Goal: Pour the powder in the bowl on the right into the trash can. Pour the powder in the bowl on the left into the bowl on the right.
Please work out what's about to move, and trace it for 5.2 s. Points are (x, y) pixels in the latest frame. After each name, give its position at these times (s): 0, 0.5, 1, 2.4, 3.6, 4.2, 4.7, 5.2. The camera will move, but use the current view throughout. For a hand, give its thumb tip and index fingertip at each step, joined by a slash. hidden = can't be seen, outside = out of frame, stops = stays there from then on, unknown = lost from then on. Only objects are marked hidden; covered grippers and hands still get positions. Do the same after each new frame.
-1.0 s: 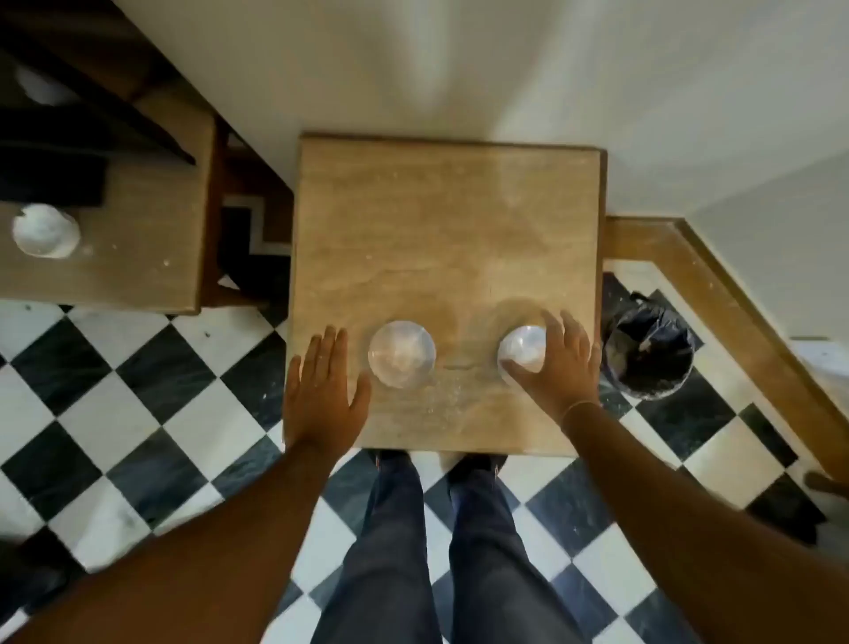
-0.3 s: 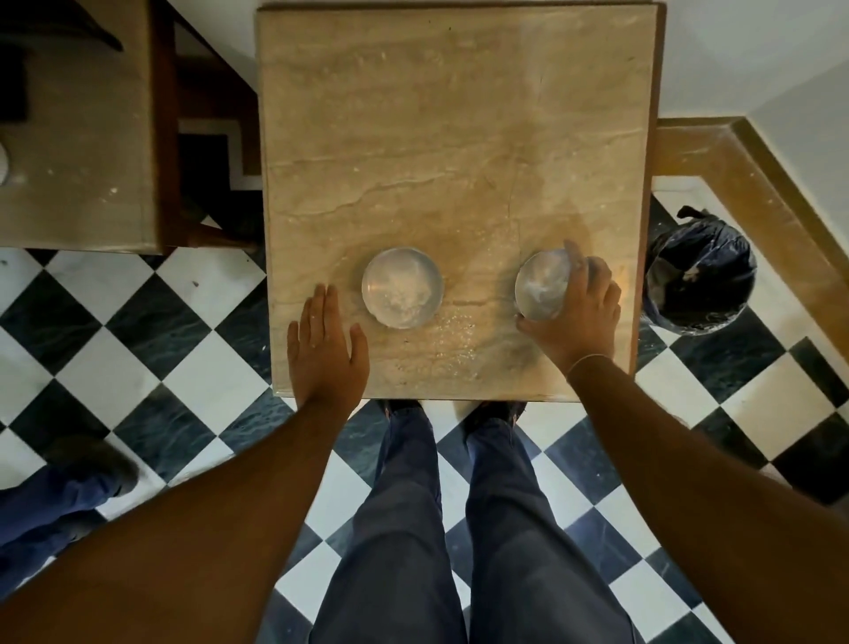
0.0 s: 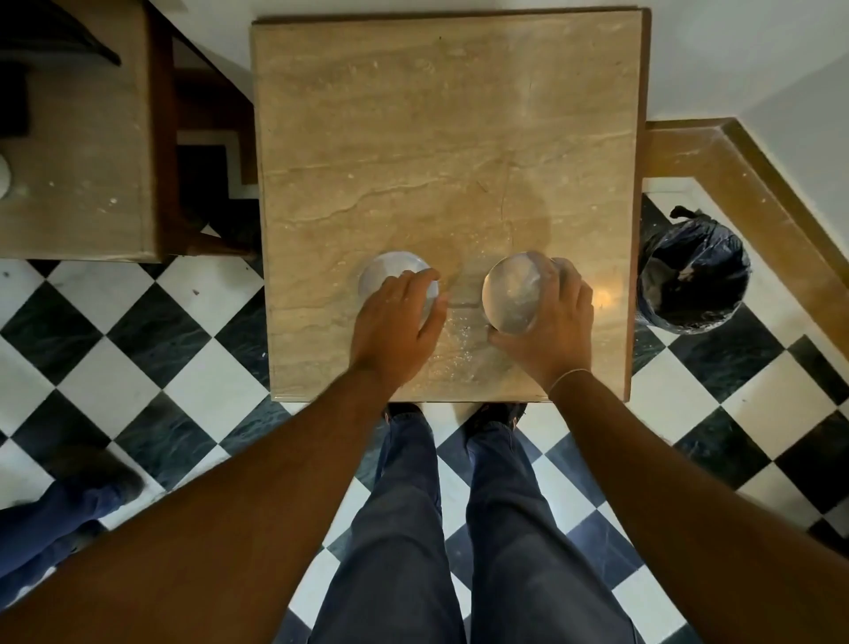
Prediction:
small round steel bowl: (517, 292) (521, 293) (620, 315) (783, 232) (519, 289) (533, 285) stops
small round steel bowl: (395, 281) (395, 281) (395, 281) (395, 281) (395, 281) (470, 286) (636, 278) (764, 253)
left hand: (440, 293)/(431, 274) (474, 272)/(467, 299) (574, 279)/(571, 258) (458, 299)/(443, 258) (442, 316)/(383, 239) (503, 327)/(453, 221) (532, 305)/(489, 231) (421, 302)/(400, 257)
right hand: (488, 333)/(534, 257) (509, 302)/(563, 246) (665, 283)/(580, 295) (723, 232)/(801, 213) (541, 256)/(536, 288) (546, 249)/(542, 256) (694, 251)/(609, 258) (726, 237)/(791, 221)

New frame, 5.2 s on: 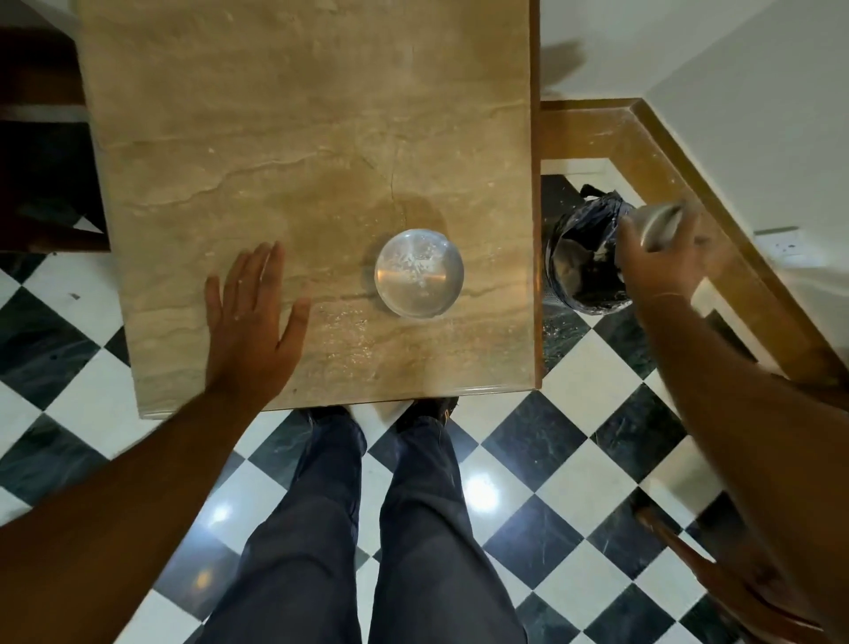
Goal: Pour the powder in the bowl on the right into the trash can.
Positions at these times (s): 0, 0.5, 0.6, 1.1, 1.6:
small round steel bowl: (655, 227) (668, 223) (681, 182) (658, 225) (356, 272)
left hand: (297, 295)/(270, 244) (300, 305)/(270, 258) (294, 304)/(262, 258) (302, 299)/(253, 246) (417, 328)/(321, 194)
right hand: (621, 212)/(682, 195) (632, 208)/(704, 189) (635, 185)/(718, 158) (651, 189)/(681, 206) (393, 226)/(343, 241)

